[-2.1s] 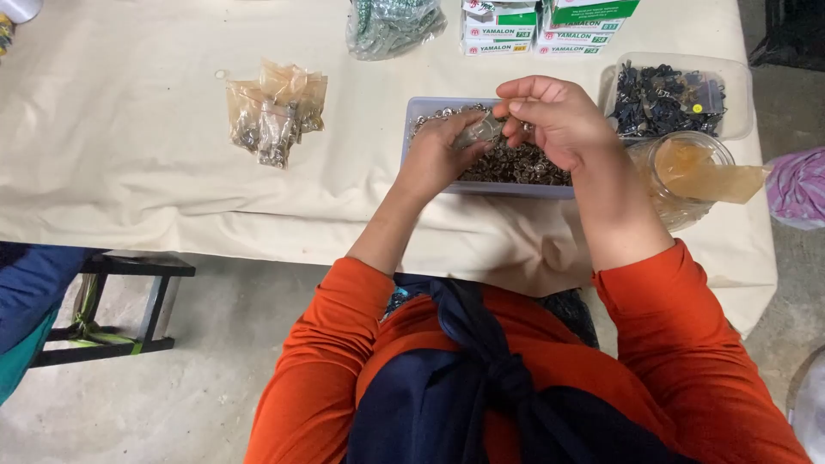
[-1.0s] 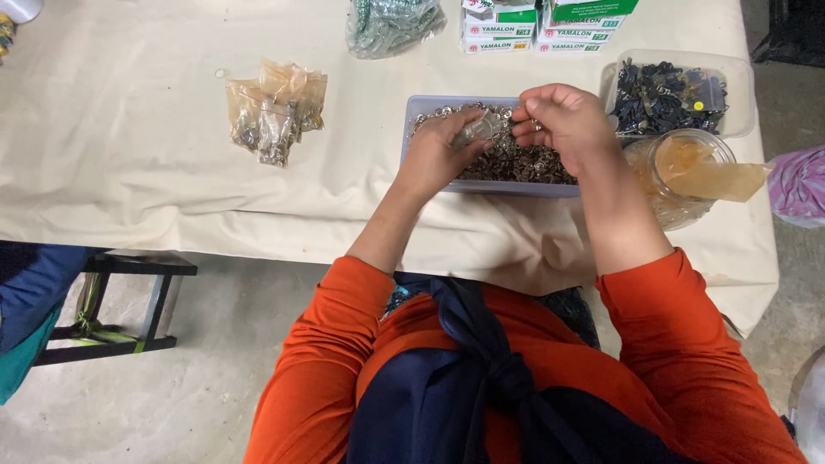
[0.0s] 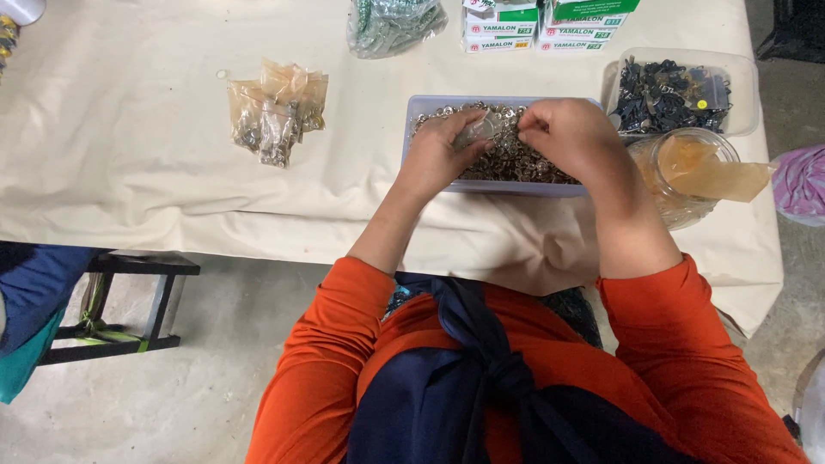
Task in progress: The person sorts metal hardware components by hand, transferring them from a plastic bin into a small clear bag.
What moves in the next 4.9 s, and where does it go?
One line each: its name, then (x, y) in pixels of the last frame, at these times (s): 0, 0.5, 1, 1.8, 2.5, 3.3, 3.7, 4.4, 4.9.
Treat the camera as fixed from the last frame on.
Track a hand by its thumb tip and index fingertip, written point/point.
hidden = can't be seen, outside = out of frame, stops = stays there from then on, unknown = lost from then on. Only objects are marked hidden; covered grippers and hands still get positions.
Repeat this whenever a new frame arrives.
right hand: (525, 135)/(520, 130) (536, 140)/(530, 133) (513, 114)/(504, 110) (503, 112)/(494, 106) (528, 138)/(516, 131) (513, 112)/(500, 106) (503, 111)/(490, 103) (504, 111)/(493, 110) (508, 125)/(499, 119)

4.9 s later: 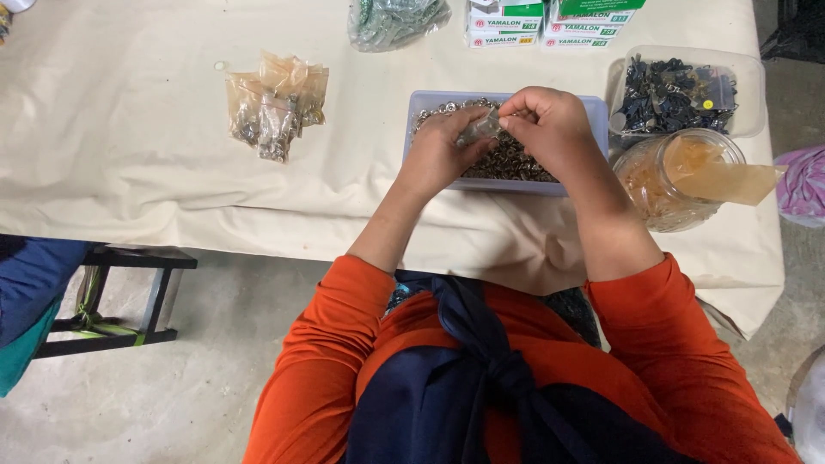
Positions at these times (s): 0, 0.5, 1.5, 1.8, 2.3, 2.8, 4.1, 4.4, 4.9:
right hand: (512, 123)/(503, 118) (498, 119)/(490, 112) (537, 130)/(529, 126) (529, 111)/(520, 108) (513, 114)/(500, 113) (509, 116)/(494, 116) stops

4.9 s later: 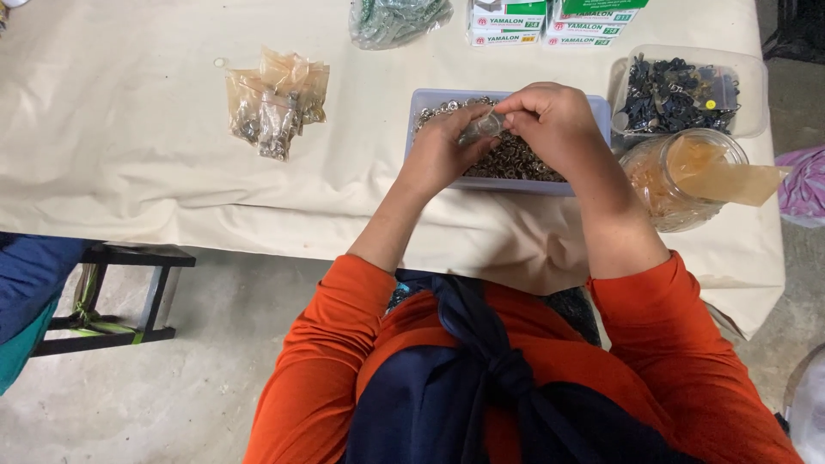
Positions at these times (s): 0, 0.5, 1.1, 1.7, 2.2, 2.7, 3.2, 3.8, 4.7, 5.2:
right hand: (514, 116)/(495, 110) (529, 101)/(513, 95) (541, 120)/(530, 114) (538, 118)/(529, 109) (535, 111)/(529, 97) (506, 101)/(500, 94) (513, 98)/(512, 93) (512, 102)/(511, 91) (516, 105)/(500, 96) (523, 103)/(501, 89)

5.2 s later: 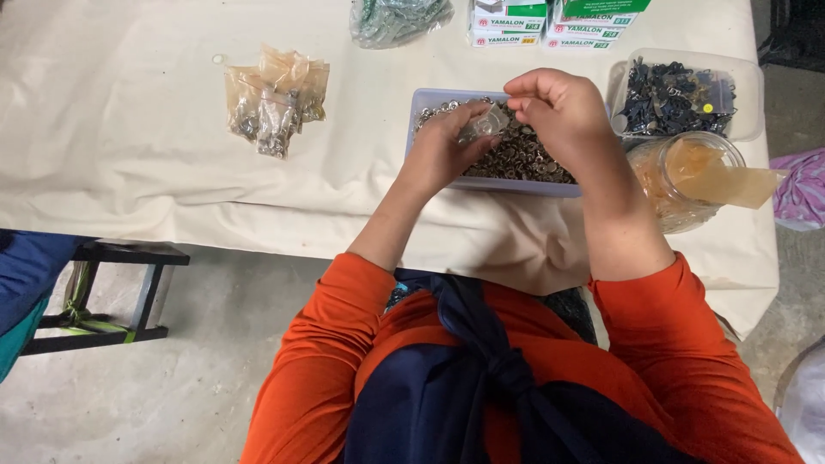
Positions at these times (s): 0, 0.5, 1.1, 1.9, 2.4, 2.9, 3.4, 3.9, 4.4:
small clear bag of metal parts: (483, 125) (484, 124) (482, 126) (480, 126) (481, 125) (480, 124) (481, 125) (476, 113) (448, 145)
left hand: (493, 142)/(489, 108) (495, 142)/(489, 105) (494, 142)/(490, 103) (494, 142)/(489, 109) (493, 142)/(490, 109) (493, 142)/(489, 108) (495, 142)/(491, 109) (474, 125)/(478, 84) (466, 167)/(466, 138)
right hand: (527, 103)/(505, 89) (525, 125)/(511, 117) (529, 130)/(523, 124) (512, 116)/(504, 119) (511, 106)/(497, 96) (505, 116)/(497, 95) (506, 110)/(494, 101) (504, 110)/(490, 108) (467, 126)/(460, 130)

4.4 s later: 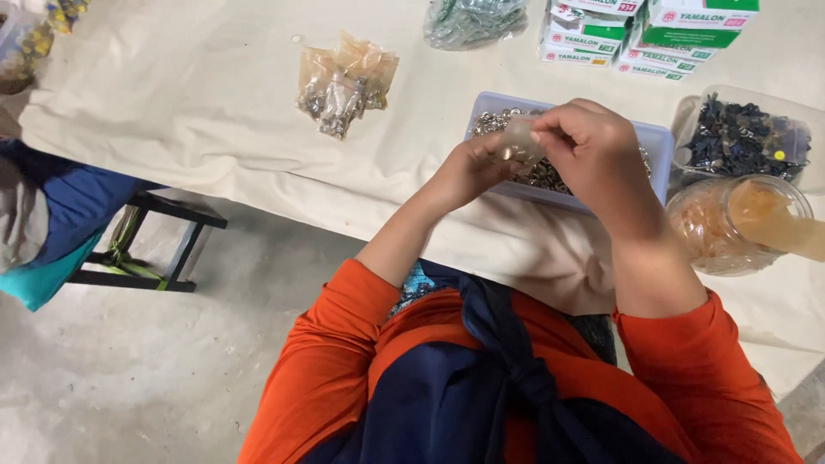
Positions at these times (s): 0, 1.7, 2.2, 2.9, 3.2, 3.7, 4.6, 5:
small clear bag of metal parts: (518, 143) (318, 92) stops
small amber-tinted plastic bag: (786, 232) (755, 173) (565, 177) (532, 211) (532, 231) (520, 262) (533, 126) (533, 128)
left hand: (523, 171)/(528, 143) (518, 188)/(528, 154) (552, 178)/(562, 163) (549, 202)/(537, 192) (548, 230)/(541, 216) (545, 266)/(557, 260) (551, 142)/(545, 104) (552, 146)/(550, 107)
right hand: (538, 128)/(531, 131) (803, 186)/(812, 169) (596, 181)/(593, 184) (565, 201)/(563, 187) (555, 231)/(553, 219) (545, 259)/(547, 272) (572, 165)/(573, 159) (604, 129)/(591, 128)

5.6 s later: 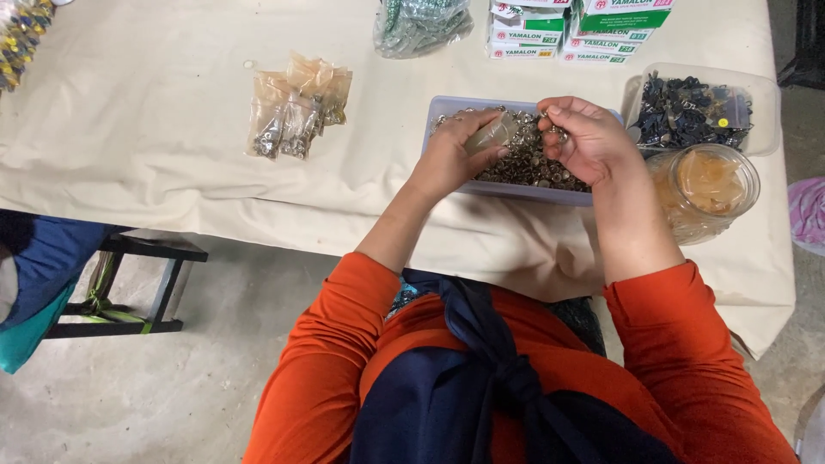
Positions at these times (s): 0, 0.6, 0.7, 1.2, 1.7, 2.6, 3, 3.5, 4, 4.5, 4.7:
right hand: (549, 109)/(541, 106) (527, 115)/(518, 105) (539, 116)/(530, 99) (552, 110)/(541, 104) (540, 119)/(533, 111) (519, 130)/(506, 116) (533, 161)/(529, 148) (539, 127)/(534, 118) (520, 132)/(509, 125) (522, 122)/(509, 118) (522, 121)/(509, 116)

